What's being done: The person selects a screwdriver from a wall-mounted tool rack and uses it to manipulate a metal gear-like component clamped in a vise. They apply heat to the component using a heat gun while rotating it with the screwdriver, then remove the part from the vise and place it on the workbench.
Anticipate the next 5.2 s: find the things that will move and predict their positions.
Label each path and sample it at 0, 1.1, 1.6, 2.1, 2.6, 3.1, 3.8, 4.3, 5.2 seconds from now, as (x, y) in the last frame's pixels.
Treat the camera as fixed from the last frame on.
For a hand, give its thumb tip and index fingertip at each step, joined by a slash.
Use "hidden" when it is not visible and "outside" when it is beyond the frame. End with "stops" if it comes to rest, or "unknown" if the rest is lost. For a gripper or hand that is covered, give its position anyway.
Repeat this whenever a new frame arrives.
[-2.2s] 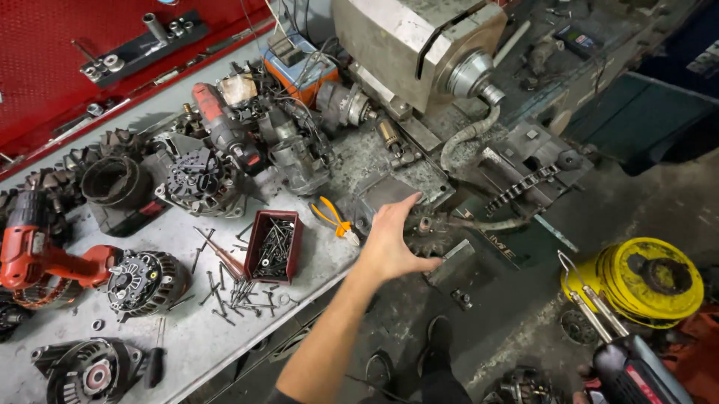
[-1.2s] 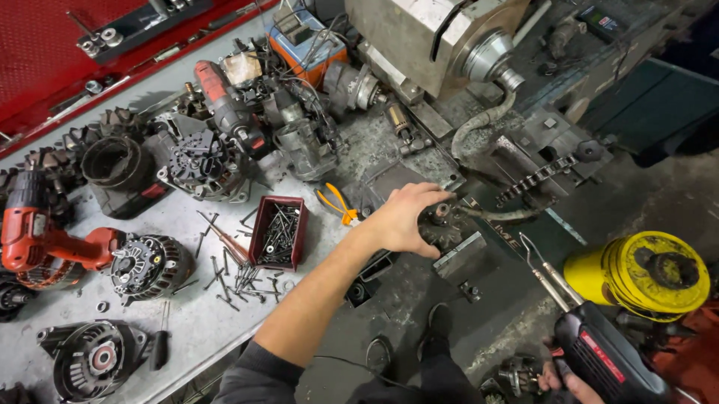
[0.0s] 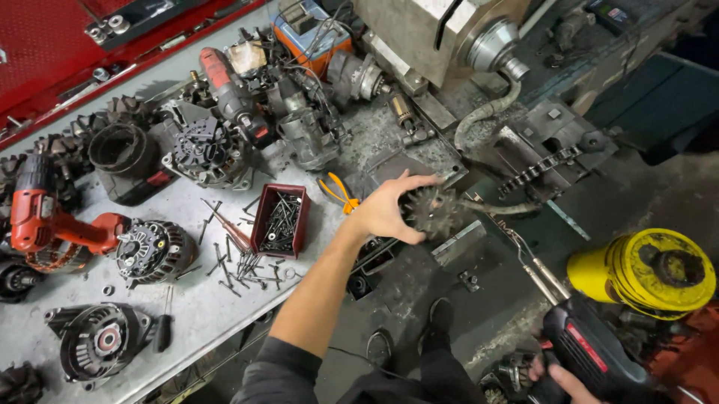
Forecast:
black soldering gun: (580, 339) (568, 336) (564, 336) (565, 338) (569, 255) (466, 197) (469, 189) (479, 187) (470, 192)
left hand: (420, 235)/(439, 181) (428, 255)/(422, 174) (424, 249)/(432, 179) (428, 247)/(437, 179) (433, 244)/(437, 180) (433, 242)/(435, 176) (439, 302)/(429, 298) (479, 308)/(463, 277) (483, 332)/(488, 290)
right hand: (552, 370)/(543, 336) (540, 363)/(550, 322) (536, 367)/(548, 320) (537, 368)/(545, 328) (518, 287)/(540, 231) (452, 236)/(471, 171) (454, 232)/(471, 170) (460, 227)/(465, 197) (458, 236)/(476, 170)

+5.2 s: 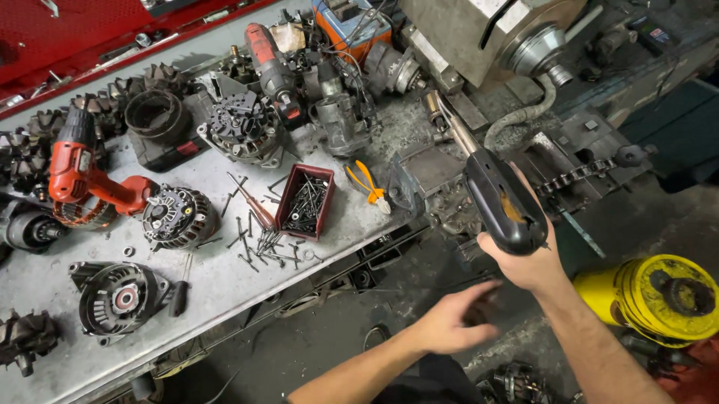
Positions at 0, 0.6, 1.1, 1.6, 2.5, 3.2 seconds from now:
metal vise handle: (490, 285) (490, 281) (482, 286) (475, 288) (492, 284) (459, 293)
left hand: (492, 333)/(501, 293) (561, 299)/(557, 288) (487, 298)/(470, 281) (467, 316)/(456, 296) (508, 300)/(518, 271) (531, 326)/(527, 319)
right hand: (481, 235)/(508, 172) (481, 241)/(503, 173) (477, 242)/(498, 177) (482, 239)/(501, 175) (492, 240)/(500, 174) (498, 241)/(493, 181)

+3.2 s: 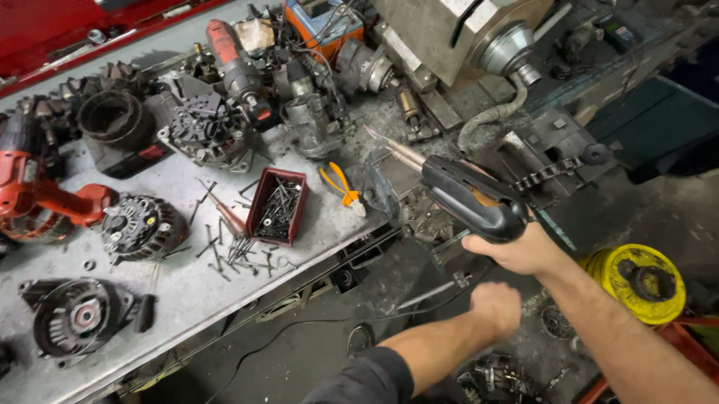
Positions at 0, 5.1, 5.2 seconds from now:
metal vise handle: (433, 293) (437, 264) (437, 264)
left hand: (502, 323)/(498, 315) (378, 283)/(385, 262) (311, 266)/(315, 247)

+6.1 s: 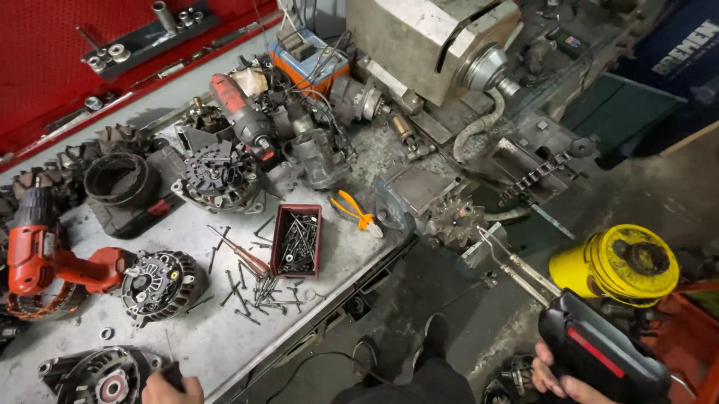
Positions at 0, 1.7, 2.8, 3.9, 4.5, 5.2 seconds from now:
black soldering gun: (586, 340) hidden (577, 289) (568, 276) (575, 259) (569, 269)
black-handled screwdriver: (172, 368) (438, 220) (428, 223) (434, 322) (440, 329) (446, 319)
left hand: (184, 372)/(170, 371) (425, 250)/(419, 236) (403, 252)/(398, 246) (408, 313)/(408, 311) (410, 315)/(409, 315) (416, 306)/(416, 306)

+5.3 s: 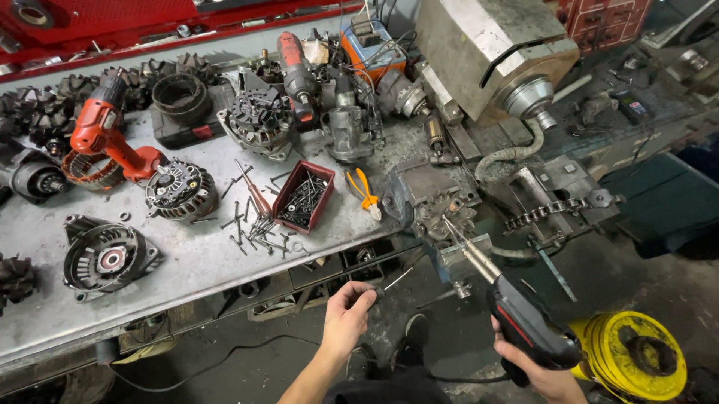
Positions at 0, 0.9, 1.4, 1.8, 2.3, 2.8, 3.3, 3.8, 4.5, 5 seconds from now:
black soldering gun: (524, 318) (527, 308) (532, 311) (529, 312) (531, 310) (532, 308) (530, 320) (536, 322) (544, 313) (543, 307)
black-handled screwdriver: (380, 293) (404, 239) (419, 231) (421, 231) (412, 214) (403, 197) (352, 267) (368, 278) (399, 240) (425, 230)
left hand: (372, 293)/(372, 294) (405, 248)/(401, 235) (420, 239)/(416, 228) (424, 236)/(414, 230) (430, 222)/(428, 220) (413, 196)/(401, 195) (343, 265)/(345, 270) (359, 276)/(360, 281) (401, 248)/(398, 232) (428, 237)/(420, 230)
right hand: (499, 347)/(500, 316) (502, 342)/(500, 312) (504, 344)/(504, 310) (503, 344)/(503, 312) (506, 342)/(508, 305) (506, 344)/(504, 307) (499, 349)/(498, 314) (508, 356)/(505, 308) (515, 356)/(516, 299) (511, 345)/(518, 294)

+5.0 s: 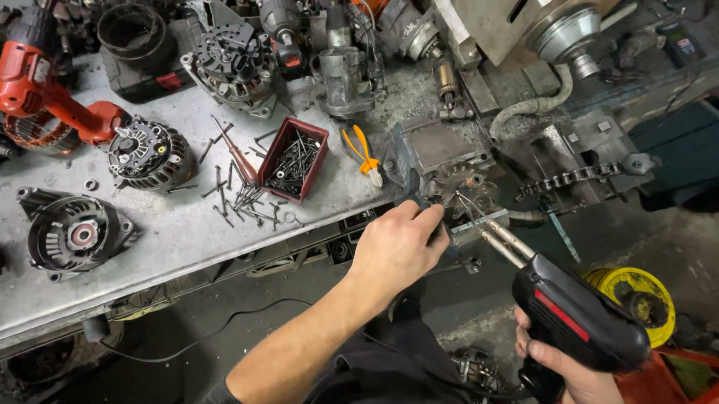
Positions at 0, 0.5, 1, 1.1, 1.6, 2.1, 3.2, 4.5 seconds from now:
black soldering gun: (567, 305) (565, 300) (565, 300) (565, 300) (564, 300) (618, 341) (582, 330) (576, 331)
black-handled screwdriver: (439, 221) (428, 204) (417, 188) (413, 187) (424, 200) (420, 192) (417, 209) (410, 194)
left hand: (442, 229)/(433, 220) (455, 236)/(453, 223) (419, 196)/(419, 178) (413, 199)/(414, 180) (422, 215)/(427, 194) (421, 203)/(426, 185) (420, 220)/(419, 200) (406, 203)/(411, 190)
right hand: (528, 347)/(538, 286) (529, 344)/(536, 288) (534, 341)/(535, 283) (536, 342)/(534, 281) (533, 339)/(535, 282) (575, 382)/(573, 312) (543, 367)/(545, 306) (540, 367)/(545, 307)

